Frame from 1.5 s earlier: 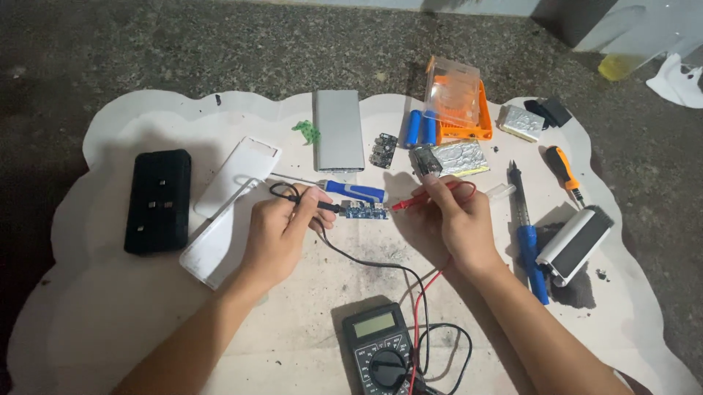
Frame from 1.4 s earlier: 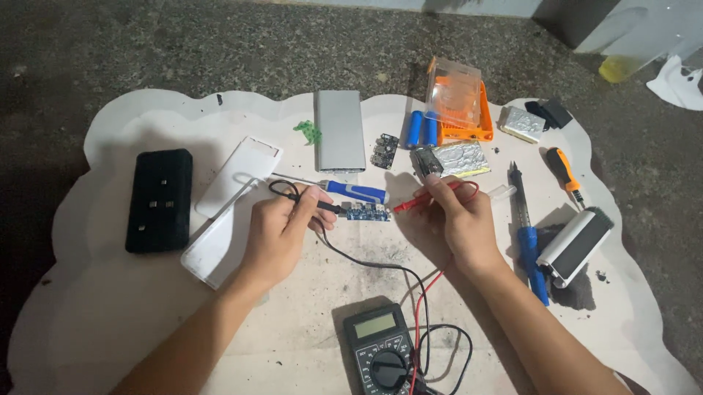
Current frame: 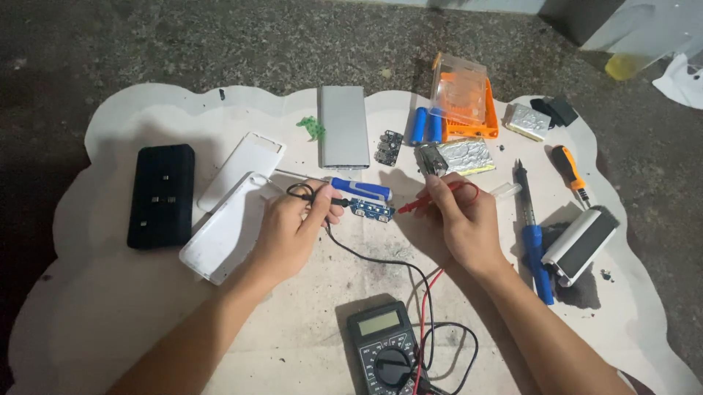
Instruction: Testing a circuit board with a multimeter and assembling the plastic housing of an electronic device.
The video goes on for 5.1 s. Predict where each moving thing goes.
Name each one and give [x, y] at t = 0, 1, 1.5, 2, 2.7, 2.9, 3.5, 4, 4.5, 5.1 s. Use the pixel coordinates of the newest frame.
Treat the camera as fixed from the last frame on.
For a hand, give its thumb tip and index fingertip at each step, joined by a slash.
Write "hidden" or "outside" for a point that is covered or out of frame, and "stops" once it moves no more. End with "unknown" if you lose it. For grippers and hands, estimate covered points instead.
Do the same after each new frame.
small blue circuit board: [372, 210] [374, 215] [393, 169] [384, 170] [388, 201] [389, 204] [372, 243] [378, 239] stops
black multimeter probe: [331, 200] [329, 203] [334, 206] [335, 207] [334, 209] [337, 208] [339, 206] [343, 226] [345, 228] hidden
red multimeter probe: [425, 201] [428, 199] [440, 191] [421, 171] [425, 181] [417, 187] [399, 218] [418, 212] [414, 209] [420, 232]
left hand: [327, 190]/[338, 199] [327, 193]/[337, 206] [329, 192]/[338, 208] [331, 196]/[339, 209] [332, 196]/[340, 207] [332, 196]/[340, 206] [332, 195]/[344, 205] [345, 208]/[351, 227] [348, 209]/[348, 236] [343, 299]/[352, 277]
right hand: [426, 179]/[416, 201] [433, 176]/[425, 192] [453, 165]/[447, 185] [417, 173]/[409, 168] [434, 166]/[413, 184] [417, 176]/[398, 191] [392, 195]/[377, 218] [420, 176]/[413, 211] [413, 180]/[407, 211] [412, 307]/[411, 229]

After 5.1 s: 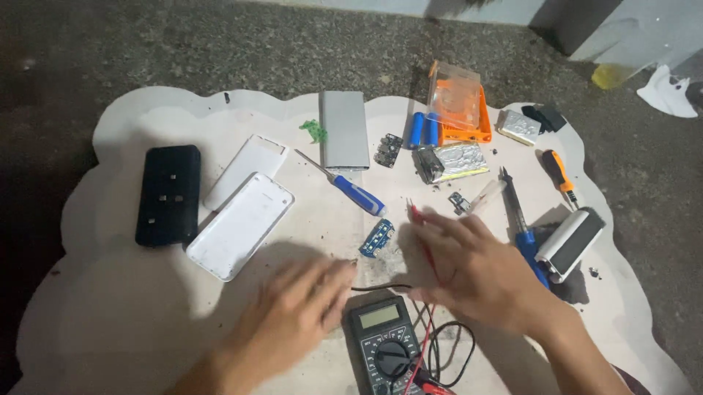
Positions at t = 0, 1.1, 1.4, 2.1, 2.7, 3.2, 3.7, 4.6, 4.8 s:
white plastic housing shell: [241, 226] [246, 226] [242, 203] [320, 182] [306, 175] [324, 201] [310, 173] [315, 193] [308, 191]
gray cleaning cloth: [571, 287] [572, 280] [567, 292] [327, 179] [301, 188] [325, 176] [295, 191] [319, 187] [315, 196]
white block-shaped tool with dark pad: [570, 244] [570, 244] [572, 253] [541, 238] stops
left hand: [346, 291]/[354, 269] [246, 263]/[214, 214] [259, 241]/[227, 220] [295, 197]/[336, 183] [283, 179]/[302, 176] [304, 205]/[352, 202] [285, 191]/[319, 178] [285, 200]/[326, 184] [275, 203]/[313, 186]
right hand: [412, 299]/[411, 225] [554, 290]/[562, 270] [581, 299]/[581, 283] [325, 215]/[322, 191] [297, 202]/[297, 200] [328, 175]/[331, 154] [297, 208]/[293, 192] [320, 198]/[330, 182] [320, 205]/[322, 205]

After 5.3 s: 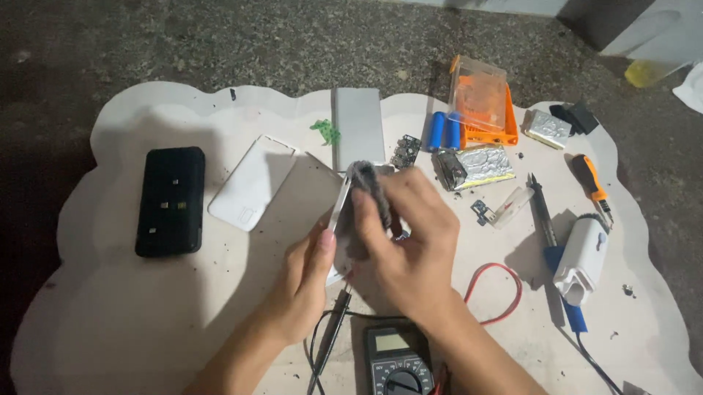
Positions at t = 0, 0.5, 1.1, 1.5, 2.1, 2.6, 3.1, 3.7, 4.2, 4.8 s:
white plastic housing shell: [343, 219] [305, 186] [305, 186] [319, 186] [293, 176] [278, 170] [292, 171] [298, 184] [327, 208] [309, 186]
gray cleaning cloth: [368, 193] [323, 222] [324, 196] [329, 202] [310, 213] [306, 228] [321, 230] [290, 243] [327, 204] [302, 203]
left hand: [329, 231]/[354, 195] [271, 198]/[313, 182] [271, 206]/[305, 188] [284, 210]/[308, 185] [259, 205]/[308, 191] [235, 189]/[306, 171] [254, 190]/[306, 178] [264, 192]/[326, 188] [308, 200]/[323, 185] [289, 191]/[301, 175]
right hand: [360, 195]/[360, 194] [304, 251]/[299, 234] [321, 232]/[314, 211] [315, 253]/[321, 251] [305, 243]/[290, 227] [321, 225]/[303, 221] [326, 206]/[313, 211] [296, 253]/[291, 247] [340, 193]/[338, 179] [296, 241]/[287, 214]

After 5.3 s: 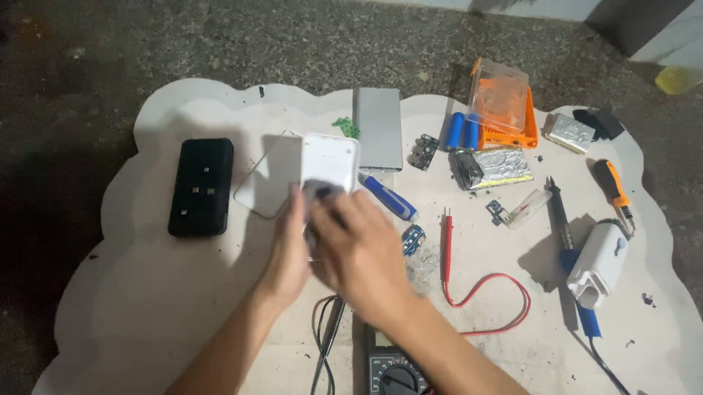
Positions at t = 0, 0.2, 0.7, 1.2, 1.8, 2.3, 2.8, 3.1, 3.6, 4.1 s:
white plastic housing shell: [328, 179] [303, 176] [337, 176] [329, 179] [329, 181] [330, 192] [331, 190] [331, 211] [310, 183] [287, 169]
gray cleaning cloth: [319, 199] [301, 211] [330, 195] [332, 199] [335, 195] [339, 194] [331, 183] [333, 182] [306, 223] [368, 193]
left hand: [297, 173]/[328, 169] [263, 171]/[333, 183] [311, 180]/[328, 177] [308, 180]/[319, 167] [313, 187]/[326, 173] [313, 188]/[327, 171] [325, 182]/[336, 172] [317, 169]/[336, 166] [269, 168]/[329, 192] [247, 162]/[319, 168]
right hand: [321, 228]/[305, 205] [291, 249]/[292, 227] [332, 221]/[330, 199] [334, 230]/[329, 205] [335, 223]/[332, 204] [345, 204]/[340, 182] [333, 211]/[324, 185] [337, 210]/[329, 175] [292, 270]/[290, 254] [374, 203]/[365, 192]

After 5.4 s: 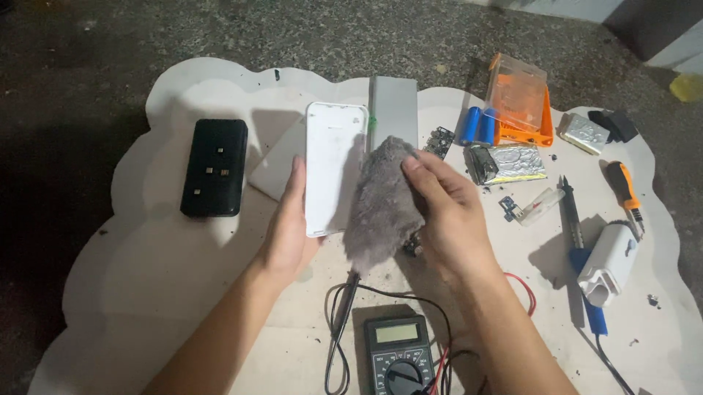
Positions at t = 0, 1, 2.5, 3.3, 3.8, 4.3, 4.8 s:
white plastic housing shell: [333, 169] [349, 177] [347, 172] [337, 171] [343, 172] [337, 183] [311, 194]
gray cleaning cloth: [382, 203] [338, 218] [347, 194] [335, 191] [339, 191] [384, 199] [345, 209]
left hand: [307, 148]/[336, 140] [316, 167]/[361, 171] [338, 159]/[347, 158] [307, 172]/[343, 181] [315, 174]/[348, 166] [313, 161]/[320, 134] [269, 178]/[335, 151]
right hand: [411, 164]/[398, 153] [329, 246]/[330, 240] [342, 213]/[353, 168] [331, 234]/[330, 185] [336, 232]/[336, 178] [405, 192]/[394, 152] [351, 218]/[342, 177]

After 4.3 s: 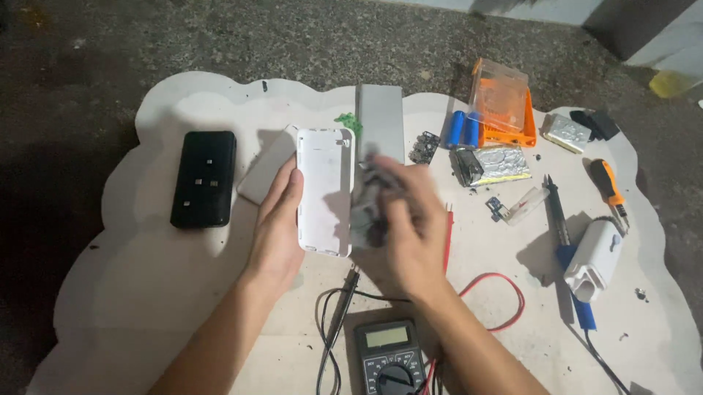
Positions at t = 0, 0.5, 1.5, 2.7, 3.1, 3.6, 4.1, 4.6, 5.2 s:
white plastic housing shell: [325, 191] [300, 203] [332, 223] [336, 235] [342, 241] [334, 240] [295, 199] [247, 190] [253, 196]
gray cleaning cloth: [371, 205] [333, 216] [333, 206] [367, 223] [373, 222] [357, 201] [293, 224] [286, 253] [316, 240]
left hand: [300, 171]/[307, 144] [257, 188]/[322, 160] [316, 202]/[339, 187] [334, 191]/[368, 217] [348, 213]/[377, 250] [340, 194]/[348, 171] [242, 178]/[314, 197] [200, 157]/[252, 167] [225, 175]/[243, 180]
right hand: [391, 197]/[378, 159] [339, 225]/[329, 185] [338, 229]/[325, 187] [378, 197]/[362, 173] [378, 188]/[372, 160] [360, 205]/[352, 174] [316, 247]/[288, 231] [304, 266]/[277, 249] [320, 252]/[314, 220]

